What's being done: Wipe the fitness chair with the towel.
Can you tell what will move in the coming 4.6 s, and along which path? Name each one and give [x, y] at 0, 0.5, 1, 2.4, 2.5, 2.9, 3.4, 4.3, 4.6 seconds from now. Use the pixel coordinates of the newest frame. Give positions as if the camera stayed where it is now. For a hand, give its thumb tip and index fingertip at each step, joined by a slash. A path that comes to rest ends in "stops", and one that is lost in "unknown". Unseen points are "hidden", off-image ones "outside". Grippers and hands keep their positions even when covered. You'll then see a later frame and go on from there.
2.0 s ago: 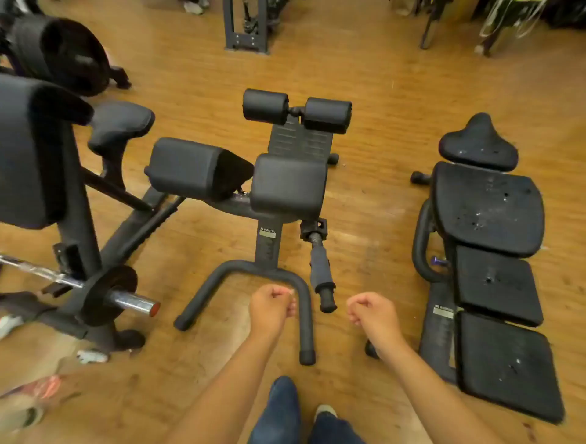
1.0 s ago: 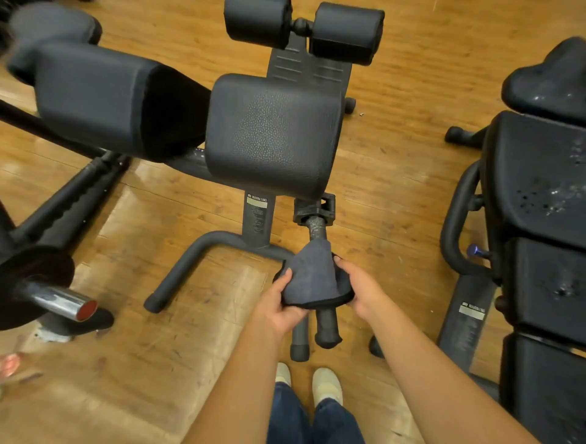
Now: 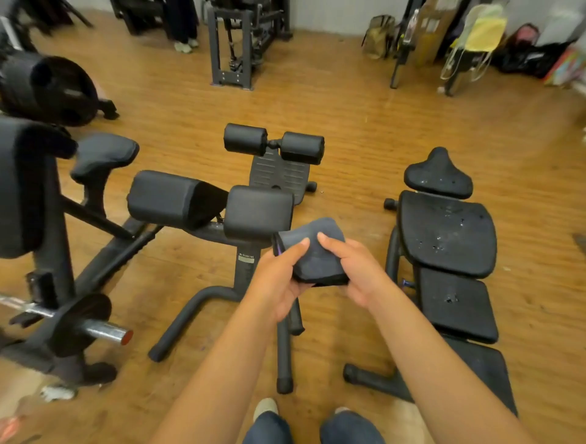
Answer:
gray and purple towel: [312, 253] [436, 299] outside [496, 373] [481, 366] [447, 385] [473, 386] [437, 376] [481, 391]
left hand: [311, 241]/[315, 236] [405, 294]/[400, 290] outside/[571, 442] [494, 436]/[479, 436] [476, 424]/[460, 425] [465, 413]/[449, 416] [470, 414]/[448, 414] stops
right hand: [317, 235]/[309, 238] [441, 278]/[423, 278] outside [488, 370]/[485, 374] [474, 363]/[471, 368] [458, 399]/[437, 397] [484, 397]/[462, 397] [442, 392]/[415, 387] [499, 412]/[474, 406]

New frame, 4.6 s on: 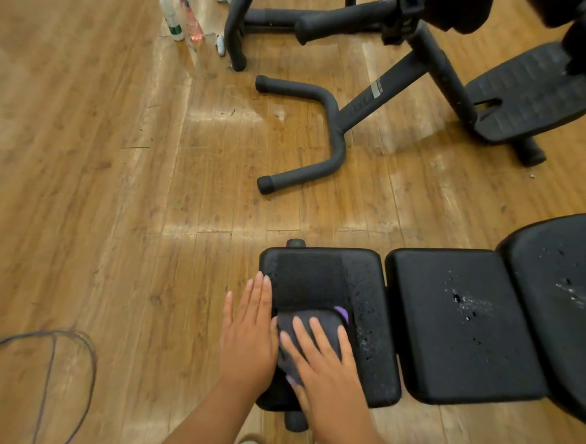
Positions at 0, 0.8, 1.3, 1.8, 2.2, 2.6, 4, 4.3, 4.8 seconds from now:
gray and purple towel: [311, 340] [318, 326] [322, 346] [350, 340] [355, 346] [359, 259] [375, 354] [362, 257] [302, 253]
right hand: [289, 376]/[286, 331] [303, 355]/[297, 316] [304, 376]/[302, 329] [339, 373]/[330, 323] [342, 371]/[333, 325] [346, 273]/[345, 242] [365, 362]/[370, 326] [355, 267]/[365, 236] [288, 261]/[286, 244]

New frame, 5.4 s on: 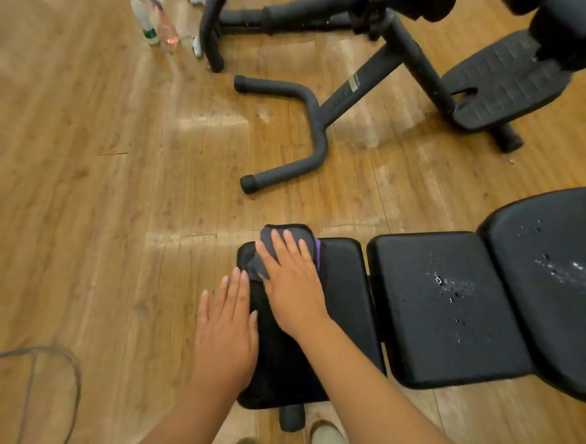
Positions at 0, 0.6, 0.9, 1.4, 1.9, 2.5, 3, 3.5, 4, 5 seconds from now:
gray and purple towel: [284, 253] [365, 367] [281, 392] [356, 377] [353, 310] [357, 359] [425, 311] [388, 243] [404, 302] [418, 308]
left hand: [250, 305]/[240, 278] [251, 309]/[243, 273] [250, 309]/[243, 275] [250, 309]/[242, 274] [251, 310]/[243, 275] [300, 321]/[292, 284] [366, 310]/[345, 281] [364, 307]/[346, 276] [369, 303]/[346, 279] [363, 310]/[344, 281]
right hand: [267, 266]/[261, 231] [338, 406]/[340, 344] [254, 429]/[256, 370] [357, 391]/[335, 355] [335, 326]/[334, 286] [355, 388]/[335, 340] [420, 346]/[408, 293] [374, 256]/[363, 225] [405, 337]/[386, 293] [403, 340]/[401, 289]

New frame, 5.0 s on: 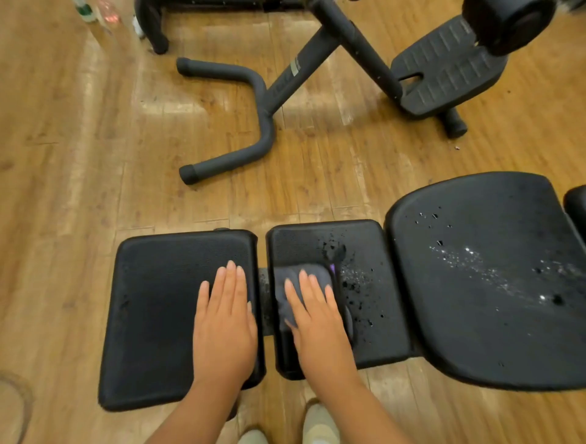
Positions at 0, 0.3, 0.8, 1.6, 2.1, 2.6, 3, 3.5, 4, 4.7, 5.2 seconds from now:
gray and purple towel: [309, 298] [333, 324] [316, 234] [287, 236] [331, 344] [337, 242] [361, 332] [364, 262] [375, 303] [414, 341] [391, 311]
left hand: [245, 304]/[233, 275] [244, 304]/[234, 273] [245, 304]/[233, 273] [244, 303]/[234, 273] [244, 306]/[234, 275] [244, 305]/[234, 273] [246, 305]/[233, 274] [246, 305]/[233, 273] [244, 304]/[233, 273] [357, 296]/[350, 270] [352, 290]/[355, 255]
right hand: [296, 331]/[291, 280] [314, 349]/[310, 305] [294, 229]/[297, 203] [263, 241]/[267, 222] [311, 378]/[314, 321] [318, 224]/[321, 197] [349, 346]/[344, 312] [355, 251]/[358, 233] [369, 299]/[368, 268] [421, 308]/[422, 319] [386, 333]/[377, 295]

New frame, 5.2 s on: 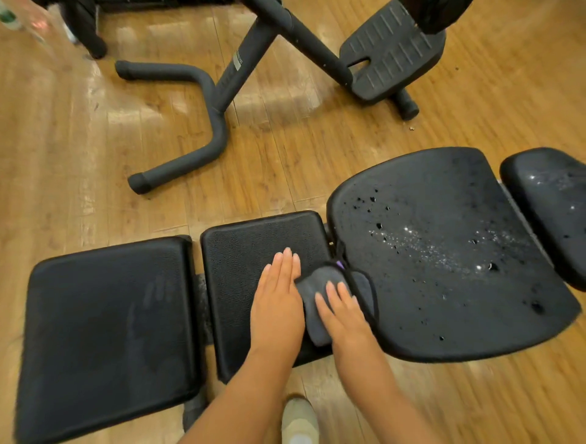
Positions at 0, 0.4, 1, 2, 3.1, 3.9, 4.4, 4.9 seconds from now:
gray and purple towel: [333, 300] [322, 261] [319, 260] [299, 223] [306, 261] [395, 279] [350, 201] [401, 306]
left hand: [291, 285]/[290, 248] [294, 286]/[287, 256] [296, 296]/[291, 271] [287, 280]/[280, 272] [287, 288]/[280, 253] [353, 278]/[339, 251] [351, 272]/[338, 255] [349, 272]/[336, 252]
right hand: [330, 323]/[319, 286] [329, 282]/[324, 242] [317, 284]/[311, 266] [309, 236]/[288, 206] [319, 281]/[304, 253] [397, 308]/[372, 279] [349, 219]/[331, 191] [394, 311]/[368, 291]

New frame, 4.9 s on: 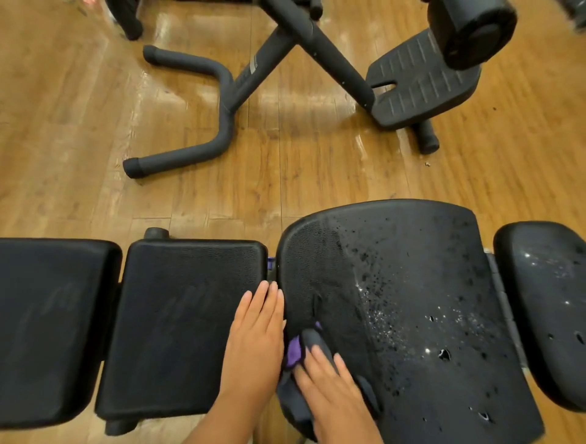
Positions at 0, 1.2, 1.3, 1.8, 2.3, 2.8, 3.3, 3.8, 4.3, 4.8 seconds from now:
gray and purple towel: [320, 377] [354, 262] [354, 224] [346, 398] [370, 248] [373, 361] [392, 372] [384, 216] [410, 406] [388, 217]
left hand: [278, 321]/[275, 294] [285, 315]/[271, 298] [285, 314]/[271, 298] [285, 317]/[272, 297] [285, 316]/[271, 295] [285, 320]/[271, 294] [339, 309]/[337, 280] stops
right hand: [312, 380]/[290, 349] [337, 275]/[344, 241] [339, 231]/[345, 201] [344, 403]/[329, 364] [360, 268]/[360, 229] [370, 392]/[357, 341] [388, 400]/[375, 347] [373, 224]/[373, 194] outside/[390, 387] [376, 233]/[377, 202]

